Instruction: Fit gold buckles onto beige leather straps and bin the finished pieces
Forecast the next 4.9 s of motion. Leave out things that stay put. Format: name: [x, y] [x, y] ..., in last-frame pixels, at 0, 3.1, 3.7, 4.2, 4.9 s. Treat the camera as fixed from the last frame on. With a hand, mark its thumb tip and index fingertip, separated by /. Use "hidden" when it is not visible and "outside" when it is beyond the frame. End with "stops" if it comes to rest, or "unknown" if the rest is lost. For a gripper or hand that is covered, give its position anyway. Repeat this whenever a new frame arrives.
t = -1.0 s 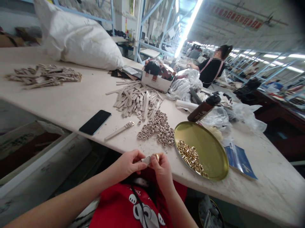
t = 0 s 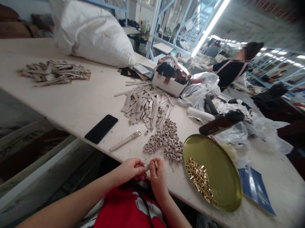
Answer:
left hand: [148, 169]/[147, 167] outside [22, 68]/[8, 73] [56, 67]/[42, 59] [59, 68]/[46, 62]

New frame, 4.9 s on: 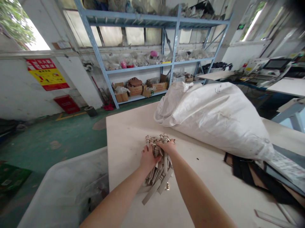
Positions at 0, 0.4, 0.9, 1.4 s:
bunch of beige straps with gold buckles: [160, 161] [162, 172] [161, 188] [167, 194]
left hand: [160, 157]/[151, 145] [158, 177]/[147, 158] unknown
right hand: [157, 143]/[173, 140] [159, 159]/[171, 147] [162, 182]/[167, 169] [168, 190]/[168, 181]

